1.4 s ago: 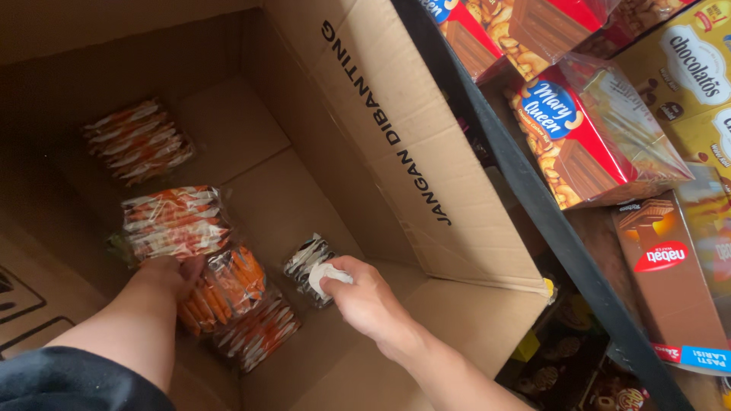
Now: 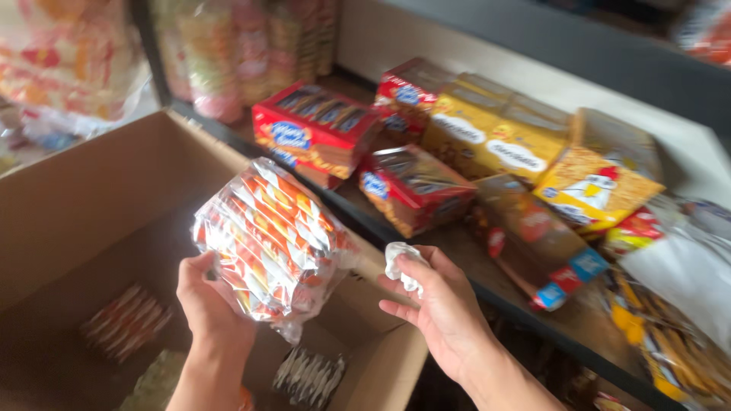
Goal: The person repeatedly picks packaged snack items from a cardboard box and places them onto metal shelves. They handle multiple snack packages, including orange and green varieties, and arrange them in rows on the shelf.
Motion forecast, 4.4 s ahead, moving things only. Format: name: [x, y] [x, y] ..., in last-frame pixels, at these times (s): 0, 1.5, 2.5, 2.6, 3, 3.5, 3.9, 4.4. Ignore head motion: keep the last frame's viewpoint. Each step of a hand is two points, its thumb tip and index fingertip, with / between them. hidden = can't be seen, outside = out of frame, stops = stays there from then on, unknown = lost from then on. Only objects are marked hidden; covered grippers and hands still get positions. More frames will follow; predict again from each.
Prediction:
orange and white Gery biscuit pack: [272, 243] outside outside outside outside outside outside outside
crumpled white tissue: [403, 265] hidden hidden hidden hidden outside outside outside
left hand: [206, 258]/[247, 237] outside outside outside outside outside outside/[690, 270] outside/[673, 259]

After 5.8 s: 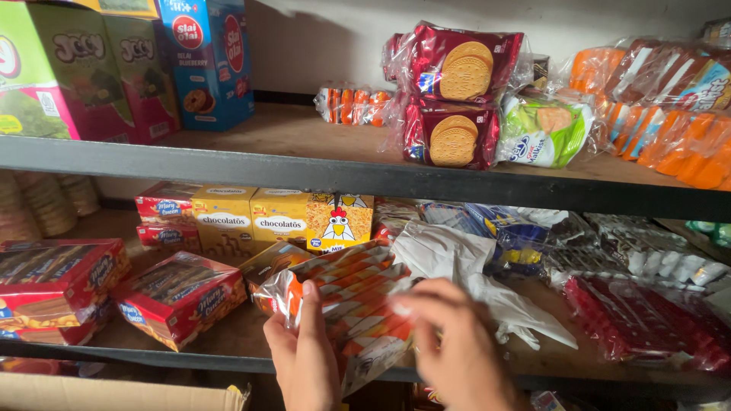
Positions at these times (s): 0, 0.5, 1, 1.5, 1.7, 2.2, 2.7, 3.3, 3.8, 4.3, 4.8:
orange and white Gery biscuit pack: [348, 311] [380, 311] [404, 318] [427, 350] [444, 361] [334, 351] [245, 345] [201, 334] [154, 293] [88, 178] [266, 105]
crumpled white tissue: [400, 308] [370, 362] [438, 287] [459, 317] [478, 294] hidden hidden [201, 269] [212, 200] [220, 98] [346, 115]
left hand: [308, 281]/[302, 301] [330, 301]/[336, 320] [353, 300]/[390, 295] [375, 337]/[407, 326] [382, 355]/[414, 340] [274, 363]/[321, 349] [190, 352]/[239, 332] [166, 334]/[204, 318] [83, 309]/[143, 291] outside/[47, 143] [245, 87]/[213, 100]
right hand: [417, 316]/[397, 301] [399, 382]/[377, 366] [454, 301]/[438, 281] [482, 334]/[459, 311] [496, 308]/[477, 291] [386, 391]/[352, 378] [289, 338]/[264, 320] [230, 289]/[205, 274] [223, 202]/[206, 181] [235, 98]/[207, 69] [353, 113]/[333, 95]

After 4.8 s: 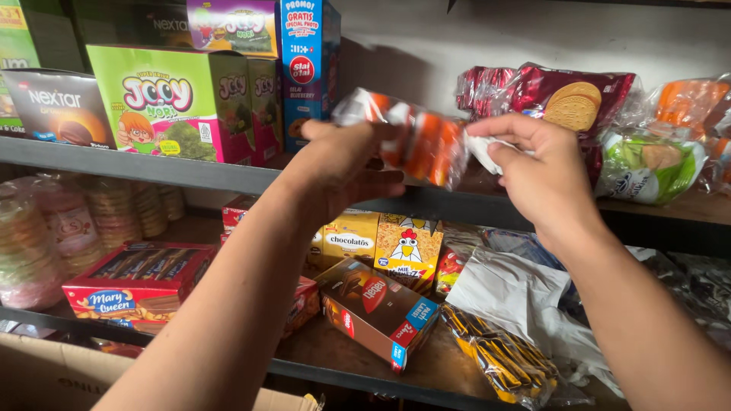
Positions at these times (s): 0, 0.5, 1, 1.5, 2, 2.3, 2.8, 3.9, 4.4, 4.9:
orange and white Gery biscuit pack: [405, 139] [435, 160] [448, 152] [455, 149] [456, 151] [449, 150] [443, 154] stops
crumpled white tissue: [485, 151] [492, 154] [467, 180] hidden hidden hidden [361, 310] outside outside outside
left hand: [396, 123]/[349, 132] [426, 171]/[388, 119] [418, 154]/[412, 126] [447, 173]/[423, 135] [485, 265]/[477, 189] [488, 275]/[473, 189] outside/[278, 382] outside outside outside
right hand: [493, 149]/[474, 132] [501, 158]/[487, 126] [485, 179]/[466, 178] [491, 185]/[482, 183] [498, 183]/[489, 188] [493, 185]/[489, 179] [387, 302]/[378, 300] outside outside outside

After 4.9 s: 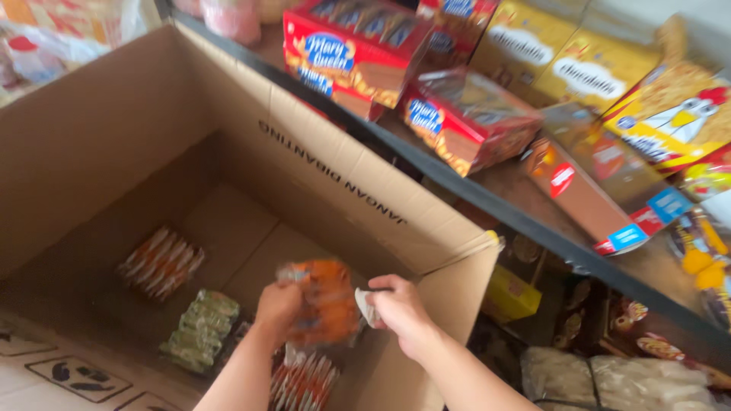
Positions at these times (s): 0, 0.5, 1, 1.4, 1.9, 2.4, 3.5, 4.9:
orange and blue Malkist cracker pack: [320, 303] [603, 261] hidden hidden hidden hidden hidden hidden
crumpled white tissue: [367, 305] [580, 242] outside hidden hidden outside hidden hidden
left hand: [306, 288]/[313, 285] [402, 199]/[419, 184] outside outside outside outside outside outside
right hand: [369, 297]/[370, 285] [584, 221]/[565, 200] outside unknown

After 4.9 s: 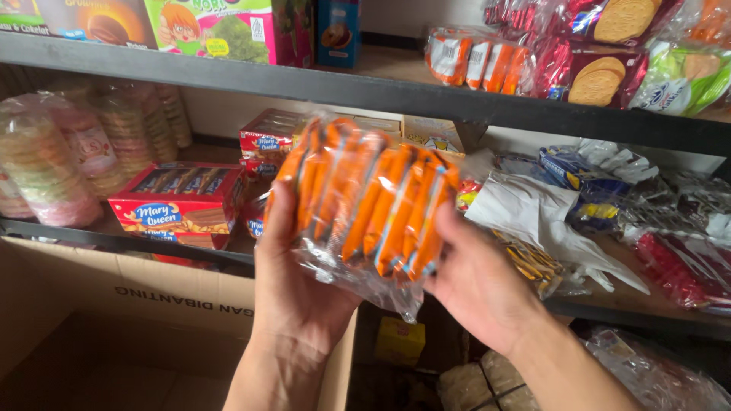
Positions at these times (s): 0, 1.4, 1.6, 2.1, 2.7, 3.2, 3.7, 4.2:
orange and blue Malkist cracker pack: [365, 205] [468, 235] [532, 229] outside outside outside outside outside
crumpled white tissue: hidden [459, 196] [595, 162] outside outside outside outside outside
left hand: [273, 184]/[342, 159] [440, 228]/[409, 198] [502, 222]/[472, 170] outside outside outside [706, 67]/[682, 80] [716, 50]/[721, 38]
right hand: [448, 209]/[414, 191] [493, 246]/[459, 208] [612, 180]/[589, 151] outside outside outside outside outside

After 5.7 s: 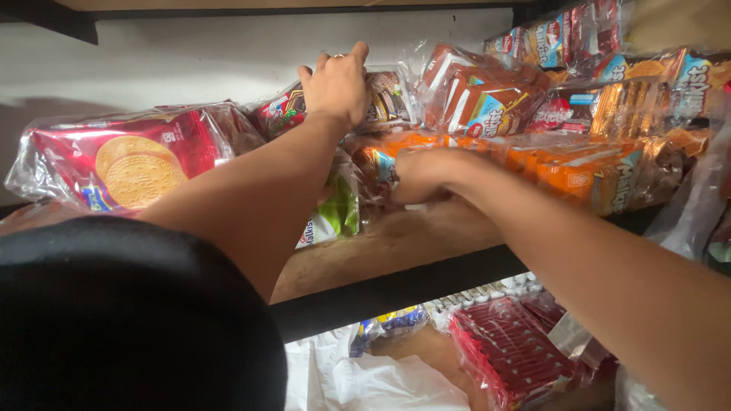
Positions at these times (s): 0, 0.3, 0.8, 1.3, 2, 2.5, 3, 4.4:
orange and blue Malkist cracker pack: [400, 158] [382, 155] [379, 145] [405, 135] [352, 182] hidden hidden hidden
crumpled white tissue: hidden [413, 191] [400, 186] [416, 192] [444, 209] outside outside hidden
dark brown snack pack: [377, 100] [373, 107] [365, 105] [353, 94] [344, 108] [344, 108] hidden hidden
left hand: [353, 83]/[363, 59] [350, 95]/[361, 82] [354, 120]/[352, 99] [377, 160]/[374, 130] [222, 190]/[231, 141] outside outside unknown
right hand: [396, 202]/[417, 188] [390, 196]/[397, 199] [385, 183]/[383, 180] [402, 185]/[408, 195] [396, 195]/[389, 179] outside outside unknown

